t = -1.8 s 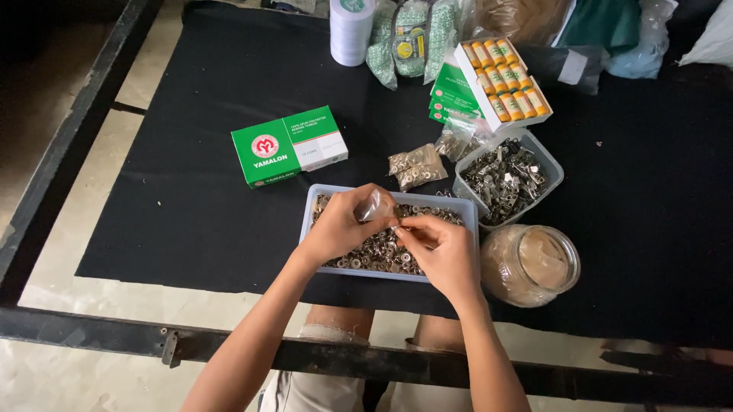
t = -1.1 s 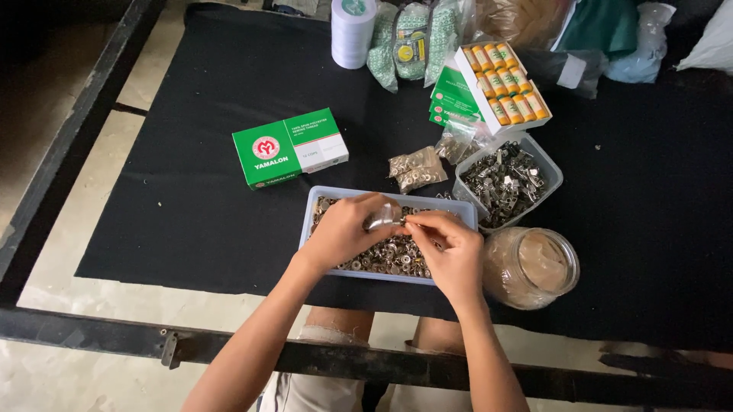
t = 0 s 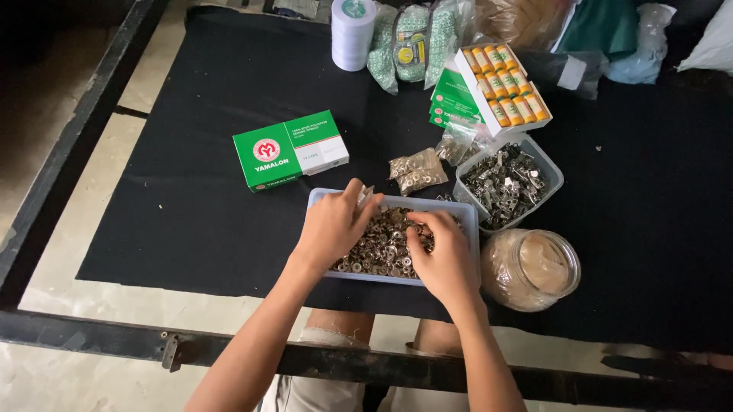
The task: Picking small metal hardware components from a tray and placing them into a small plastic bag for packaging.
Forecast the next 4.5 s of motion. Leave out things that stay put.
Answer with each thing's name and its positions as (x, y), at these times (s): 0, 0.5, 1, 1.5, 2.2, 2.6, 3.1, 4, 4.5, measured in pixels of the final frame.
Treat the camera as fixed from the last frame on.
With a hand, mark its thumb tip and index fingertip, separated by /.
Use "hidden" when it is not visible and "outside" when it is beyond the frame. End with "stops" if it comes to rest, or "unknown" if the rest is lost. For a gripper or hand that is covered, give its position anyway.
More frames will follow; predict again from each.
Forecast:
small clear plastic bag: (364, 198) (379, 209) (383, 213) (382, 223) (379, 217) (385, 224) (371, 209) (375, 214) (382, 226)
left hand: (376, 203)/(359, 204) (392, 217)/(379, 207) (396, 231)/(382, 205) (392, 235)/(401, 218) (388, 229)/(401, 200) (396, 242)/(406, 212) (368, 220)/(365, 206) (389, 219)/(396, 207) (392, 237)/(399, 224)

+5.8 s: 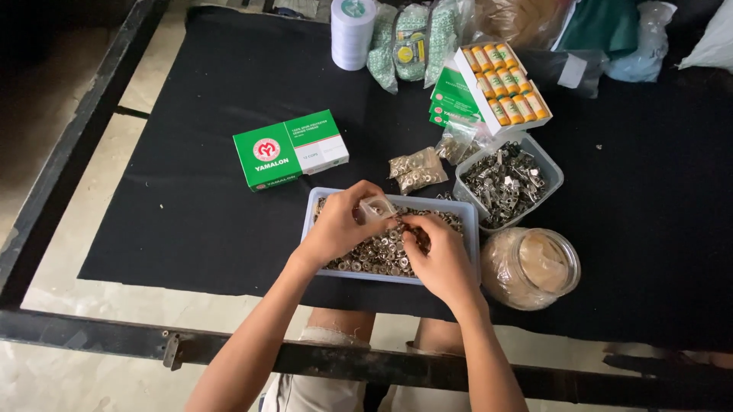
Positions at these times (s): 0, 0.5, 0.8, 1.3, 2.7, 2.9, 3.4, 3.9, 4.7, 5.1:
small clear plastic bag: (376, 209) (385, 210) (386, 220) (389, 221) (386, 189) (384, 198) (383, 210) (385, 217) (376, 208) (377, 216)
left hand: (388, 230)/(382, 201) (392, 227)/(381, 215) (393, 237)/(391, 216) (394, 240)/(406, 197) (392, 190)/(405, 190) (384, 202)/(401, 191) (391, 228)/(393, 185) (392, 235)/(392, 205) (385, 220)/(382, 197) (387, 233)/(391, 204)
right hand: (406, 234)/(403, 220) (413, 223)/(412, 208) (411, 222)/(400, 216) (405, 230)/(394, 223) (403, 233)/(402, 225) (405, 228)/(404, 223) (412, 211)/(409, 207) (403, 214)/(399, 210) (402, 225)/(400, 219) (396, 222)/(390, 216)

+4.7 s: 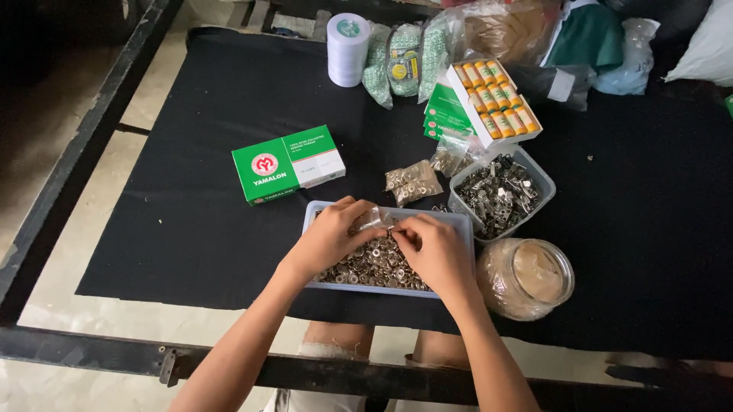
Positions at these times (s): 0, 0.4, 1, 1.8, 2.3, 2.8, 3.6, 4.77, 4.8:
left hand: (381, 232)/(378, 210) (383, 246)/(387, 216) (377, 231)/(368, 230) (378, 235)/(381, 226) (372, 228)/(378, 217) (367, 225)/(370, 212) (369, 220)/(375, 193) (383, 250)/(391, 232) (383, 249)/(390, 232)
right hand: (398, 238)/(396, 231) (392, 234)/(386, 228) (392, 243)/(391, 231) (397, 238)/(391, 226) (393, 244)/(387, 236) (394, 242)/(392, 228) (381, 263)/(383, 228) (399, 237)/(389, 227) (399, 238)/(389, 226)

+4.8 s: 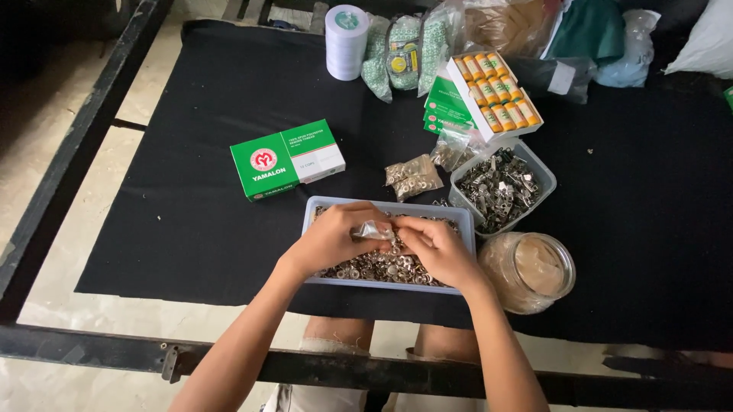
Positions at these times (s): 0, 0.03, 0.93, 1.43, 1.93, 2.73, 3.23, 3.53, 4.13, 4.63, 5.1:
small bunch of metal fasteners: (396, 240) (396, 240) (403, 226) (403, 230) (400, 235) (399, 235) hidden hidden hidden hidden hidden
right hand: (400, 232)/(390, 222) (400, 233)/(390, 222) (399, 238)/(396, 220) (393, 247)/(394, 224) (392, 244)/(392, 226) (391, 245)/(402, 234) (384, 244)/(384, 234) (382, 251)/(383, 235) (391, 247)/(388, 234) (393, 236)/(390, 231) (389, 242)/(382, 235)

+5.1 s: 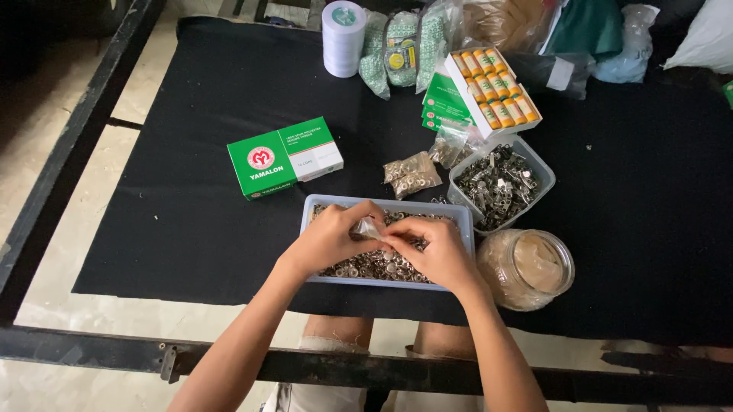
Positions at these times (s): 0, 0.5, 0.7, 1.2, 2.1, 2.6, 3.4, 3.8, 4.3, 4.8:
small clear plastic bag: (368, 228) (368, 231) (366, 230) (347, 205) (370, 225) (368, 248) (362, 233) (359, 231) (375, 231) (371, 234)
left hand: (383, 250)/(382, 225) (388, 242)/(383, 224) (388, 246)/(383, 222) (360, 191)/(371, 192) (372, 243)/(380, 218) (384, 267)/(385, 253) (383, 241)/(391, 239) (385, 237)/(388, 233) (393, 245)/(388, 225) (389, 252)/(385, 228)
right hand: (387, 240)/(380, 233) (390, 233)/(383, 229) (388, 237)/(378, 229) (386, 258)/(388, 251) (399, 266)/(394, 267) (392, 265)/(390, 262) (407, 236)/(399, 224) (392, 244)/(386, 229) (393, 229)/(390, 224) (386, 236)/(378, 222)

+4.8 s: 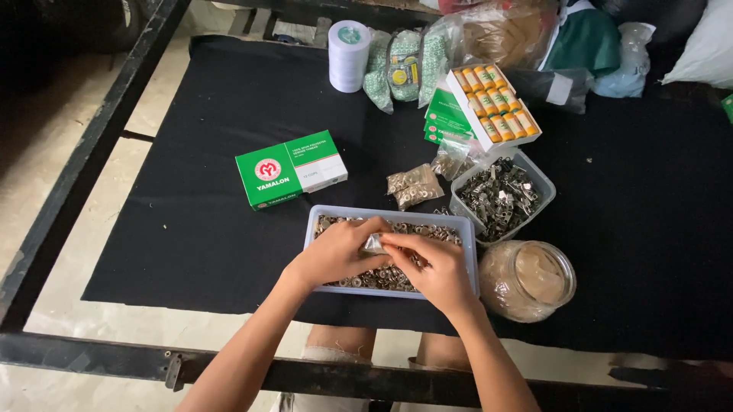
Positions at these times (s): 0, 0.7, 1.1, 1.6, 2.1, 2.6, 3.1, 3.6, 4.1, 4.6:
small clear plastic bag: (374, 244) (351, 214) (348, 217) (363, 220) (373, 225) (353, 210) (357, 213) (360, 212) (362, 222) (376, 229)
left hand: (392, 262)/(388, 238) (360, 200)/(370, 201) (344, 188)/(375, 196) (367, 210)/(384, 196) (387, 235)/(390, 221) (346, 197)/(369, 205) (367, 212)/(367, 208) (367, 214)/(371, 202) (360, 201)/(388, 207) (385, 238)/(393, 221)
right hand: (389, 246)/(381, 232) (400, 250)/(393, 243) (391, 253)/(385, 234) (394, 244)/(390, 242) (412, 229)/(408, 224) (393, 264)/(392, 247) (401, 243)/(401, 241) (391, 265)/(389, 256) (404, 236)/(403, 230) (405, 235)/(394, 223)

